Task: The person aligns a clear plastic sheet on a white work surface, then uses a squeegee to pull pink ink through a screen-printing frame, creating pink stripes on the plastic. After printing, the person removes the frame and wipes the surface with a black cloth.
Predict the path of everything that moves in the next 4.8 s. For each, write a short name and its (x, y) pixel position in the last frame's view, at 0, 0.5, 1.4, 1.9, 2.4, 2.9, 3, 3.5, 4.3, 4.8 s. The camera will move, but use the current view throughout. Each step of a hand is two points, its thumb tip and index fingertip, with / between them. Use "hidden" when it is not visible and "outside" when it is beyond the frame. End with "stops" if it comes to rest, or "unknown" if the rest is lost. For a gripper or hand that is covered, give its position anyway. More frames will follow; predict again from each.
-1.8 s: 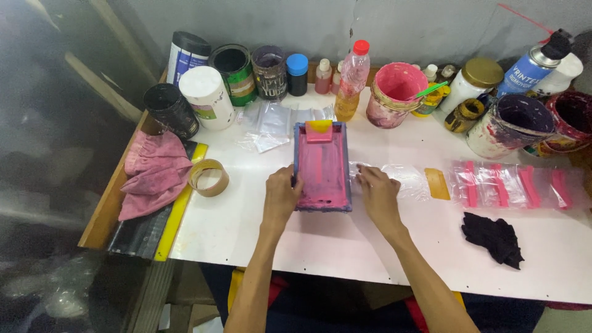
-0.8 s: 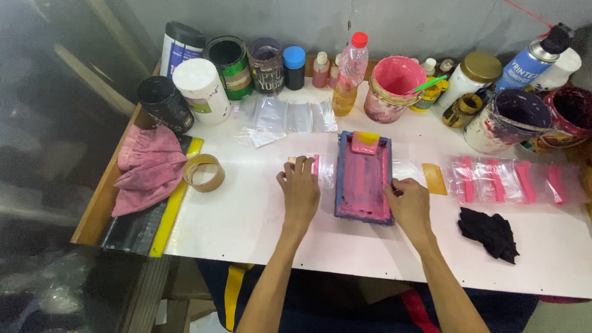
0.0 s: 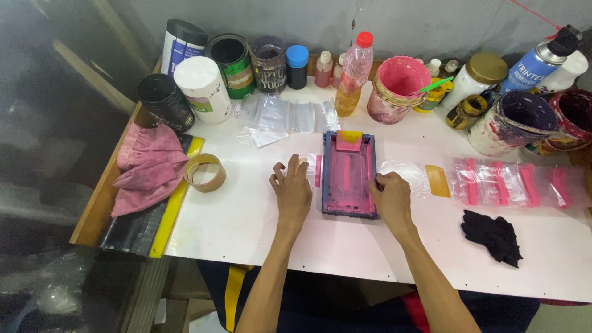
small yellow squeegee with pink ink: (349, 141) (349, 141) (349, 141) (349, 141) (346, 142) (346, 143) (346, 147) (345, 153) (344, 148) (341, 168)
left hand: (302, 182)/(307, 168) (302, 184)/(306, 169) (307, 191)/(320, 170) (350, 229)/(330, 181) (341, 220)/(328, 179) (346, 221)/(328, 182) stops
right hand: (372, 183)/(373, 180) (369, 183)/(372, 181) (388, 175)/(385, 167) (371, 154)/(366, 145) (351, 138)/(347, 129) (351, 142)/(347, 133) (351, 147)/(346, 139) (350, 153)/(344, 153) (348, 147)/(344, 146) (344, 169)/(343, 170)

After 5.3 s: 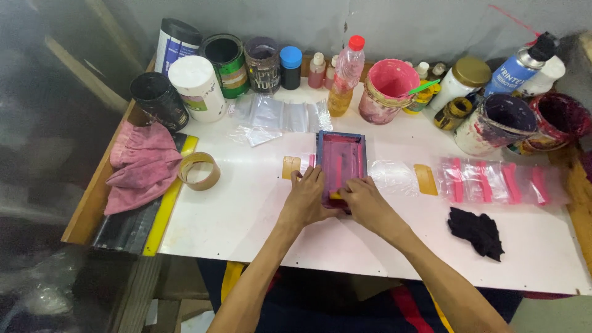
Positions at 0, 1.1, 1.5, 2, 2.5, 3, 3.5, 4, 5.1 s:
small yellow squeegee with pink ink: (339, 196) (333, 184) (337, 193) (347, 142) (350, 177) (350, 191) (342, 143) (342, 186) (345, 142)
right hand: (344, 200)/(341, 202) (337, 186)/(335, 187) (341, 195)/(334, 196) (352, 142)/(349, 144) (353, 177)/(350, 178) (360, 198)/(353, 198) (347, 143)/(342, 144) (348, 189)/(344, 190) (347, 140)/(342, 132)

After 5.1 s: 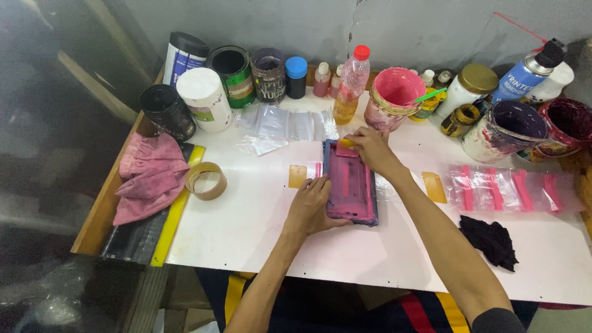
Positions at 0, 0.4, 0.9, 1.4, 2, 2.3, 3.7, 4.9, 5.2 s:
blue screen-printing frame with pink ink: (350, 182) (350, 184) (347, 184) (353, 183) (393, 190) (379, 193) stops
small yellow squeegee with pink ink: (348, 147) (390, 155) stops
left hand: (349, 226)/(332, 185) (325, 189)/(319, 185) (297, 193)/(309, 181) (295, 192)/(309, 180) (319, 198)/(324, 185) (371, 231)/(356, 204) (359, 237)/(350, 200) stops
right hand: (350, 146)/(345, 138) (377, 159)/(369, 141) (366, 195)/(371, 189) (374, 194)/(375, 189) (417, 204)/(419, 199) (401, 203)/(402, 199) (401, 201)/(403, 193) stops

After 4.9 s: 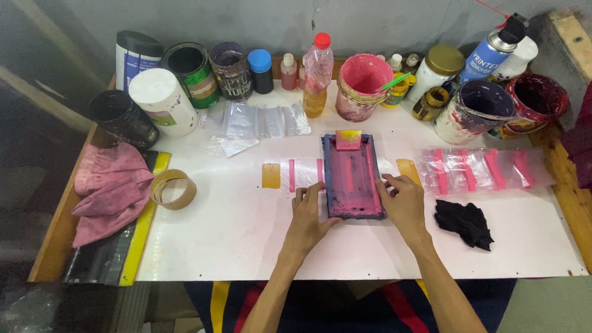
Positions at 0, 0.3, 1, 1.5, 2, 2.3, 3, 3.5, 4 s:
small yellow squeegee with pink ink: (349, 140) (349, 140) (349, 140) (349, 140) (349, 140) (349, 140) (339, 149) stops
left hand: (339, 221)/(326, 185) (340, 222)/(327, 186) (337, 222)/(327, 190) (338, 224)/(323, 202) (343, 225)/(324, 200) (341, 219)/(330, 189) stops
right hand: (379, 182)/(381, 176) (376, 185)/(377, 177) (377, 184)/(378, 176) (376, 184)/(377, 176) (378, 181)/(381, 175) (364, 147)/(359, 136) (347, 150)/(344, 152) (353, 147)/(348, 147) (352, 146)/(348, 147)

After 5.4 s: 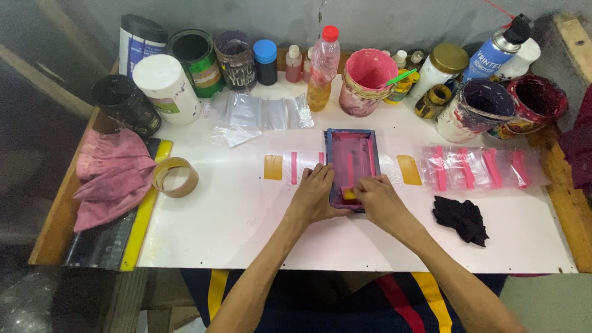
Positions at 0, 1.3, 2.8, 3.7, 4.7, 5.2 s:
small yellow squeegee with pink ink: (352, 194) (349, 198) (361, 161) (353, 197) (354, 132) (405, 135)
left hand: (350, 213)/(334, 175) (348, 215)/(333, 175) (346, 213)/(332, 174) (347, 213)/(333, 174) (349, 214)/(335, 176) (323, 177)/(316, 161)
right hand: (362, 200)/(357, 198) (361, 201)/(351, 202) (364, 165)/(358, 165) (361, 201)/(353, 203) (353, 133)/(350, 124) (389, 169)/(389, 154)

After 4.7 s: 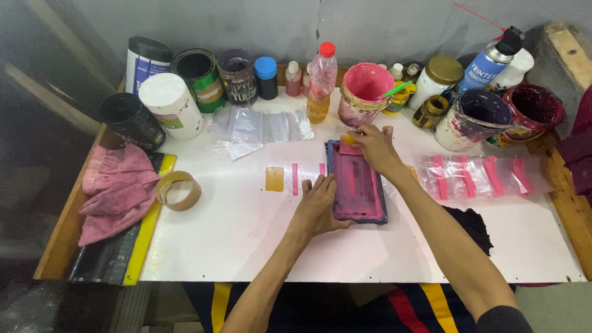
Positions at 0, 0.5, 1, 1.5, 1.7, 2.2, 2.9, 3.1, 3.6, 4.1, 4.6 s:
blue screen-printing frame with pink ink: (356, 181) (358, 183) (357, 184) (392, 175) (403, 178) (387, 184) stops
small yellow squeegee with pink ink: (351, 144) (398, 148) stops
left hand: (350, 226)/(335, 188) (323, 188)/(315, 173) (286, 198)/(288, 178) (284, 199)/(286, 177) (284, 199)/(286, 178) (283, 200)/(286, 179) (284, 199)/(286, 178) (283, 198)/(285, 178) (280, 199)/(284, 180) stops
right hand: (352, 144)/(349, 136) (388, 179)/(388, 165) (380, 196)/(384, 191) (418, 189)/(419, 184) (430, 193)/(431, 187) (412, 196)/(412, 193) stops

